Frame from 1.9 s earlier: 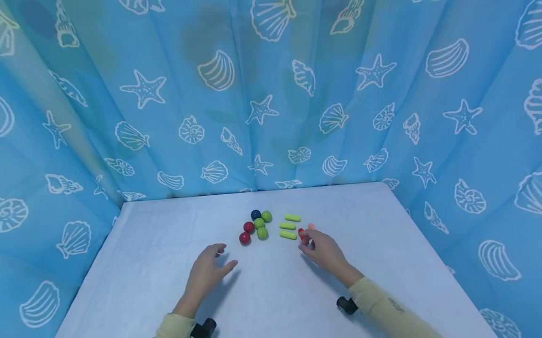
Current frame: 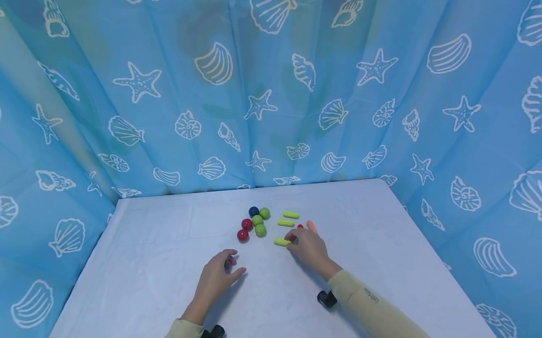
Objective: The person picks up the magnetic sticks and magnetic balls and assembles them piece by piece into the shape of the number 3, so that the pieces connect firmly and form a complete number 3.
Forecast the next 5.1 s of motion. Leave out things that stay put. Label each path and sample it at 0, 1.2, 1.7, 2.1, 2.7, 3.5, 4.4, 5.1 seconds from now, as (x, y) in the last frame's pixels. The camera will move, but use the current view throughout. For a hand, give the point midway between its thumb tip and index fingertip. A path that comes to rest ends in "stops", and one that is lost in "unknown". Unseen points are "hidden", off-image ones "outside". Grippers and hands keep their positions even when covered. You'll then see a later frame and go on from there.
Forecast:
yellow-green magnetic stick: (282, 242) (276, 263) (272, 270) stops
left hand: (247, 257) (261, 264) (267, 266) stops
right hand: (290, 241) (285, 260) (281, 267) (279, 269) (279, 268) (276, 236) (266, 225) (265, 228)

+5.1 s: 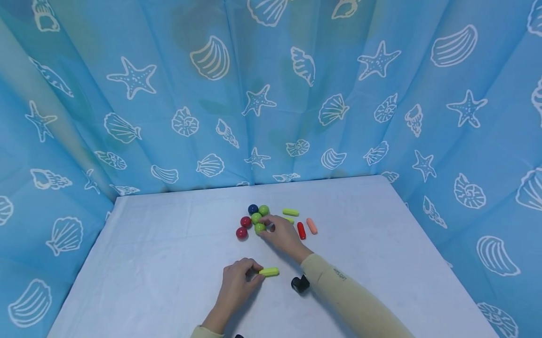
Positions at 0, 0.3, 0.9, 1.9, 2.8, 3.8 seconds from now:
green magnetic ball: (260, 228) (262, 234) (269, 242) (281, 255) (281, 261) (280, 261)
right hand: (264, 226) (267, 230) (273, 239) (284, 252) stops

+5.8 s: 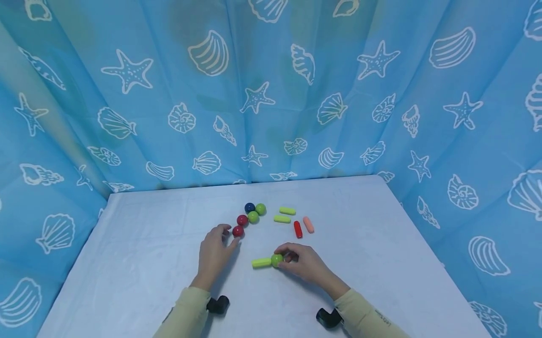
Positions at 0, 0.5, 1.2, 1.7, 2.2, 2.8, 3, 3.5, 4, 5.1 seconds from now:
red magnetic ball: (238, 231) (237, 231) (238, 235) (238, 242) (240, 249) (242, 259) (243, 260) (245, 261) (246, 262) hidden
left hand: (241, 231) (244, 228) (245, 231) (245, 238) (247, 245) (249, 255) (249, 256) (251, 257) (252, 258) (273, 252)

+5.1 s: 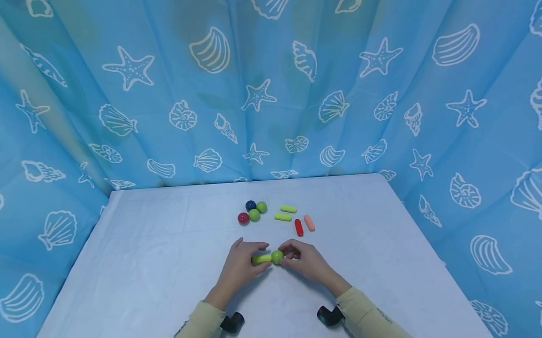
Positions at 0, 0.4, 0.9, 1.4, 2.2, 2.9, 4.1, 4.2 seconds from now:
red magnetic stick: (299, 227) (299, 227) (299, 227) (299, 227) (298, 224) (294, 231) (287, 241) (286, 242)
right hand: (283, 252) (284, 252) (284, 251) (298, 230) (300, 221) (295, 229) (288, 239) (288, 239)

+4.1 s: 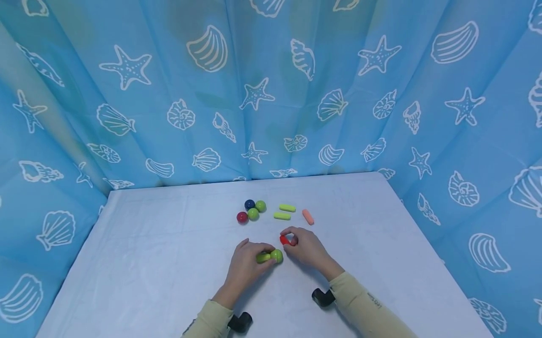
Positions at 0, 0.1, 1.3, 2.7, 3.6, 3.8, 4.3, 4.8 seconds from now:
red magnetic stick: (285, 240) (285, 241) (274, 239) stops
right hand: (287, 238) (287, 238) (278, 233) (279, 233) (276, 223) (274, 218) (271, 210) (268, 203)

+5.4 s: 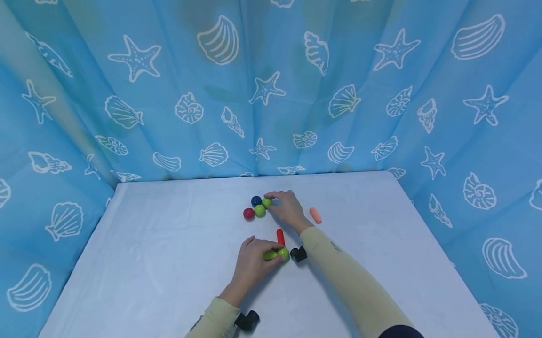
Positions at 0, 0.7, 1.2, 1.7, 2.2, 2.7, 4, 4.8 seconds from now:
green magnetic ball: (267, 203) (270, 209) (275, 216) (279, 221) (279, 221) (279, 225) (282, 228) (283, 229)
right hand: (271, 200) (274, 206) (278, 213) (281, 218) (283, 218) (283, 220) (285, 224) (287, 223)

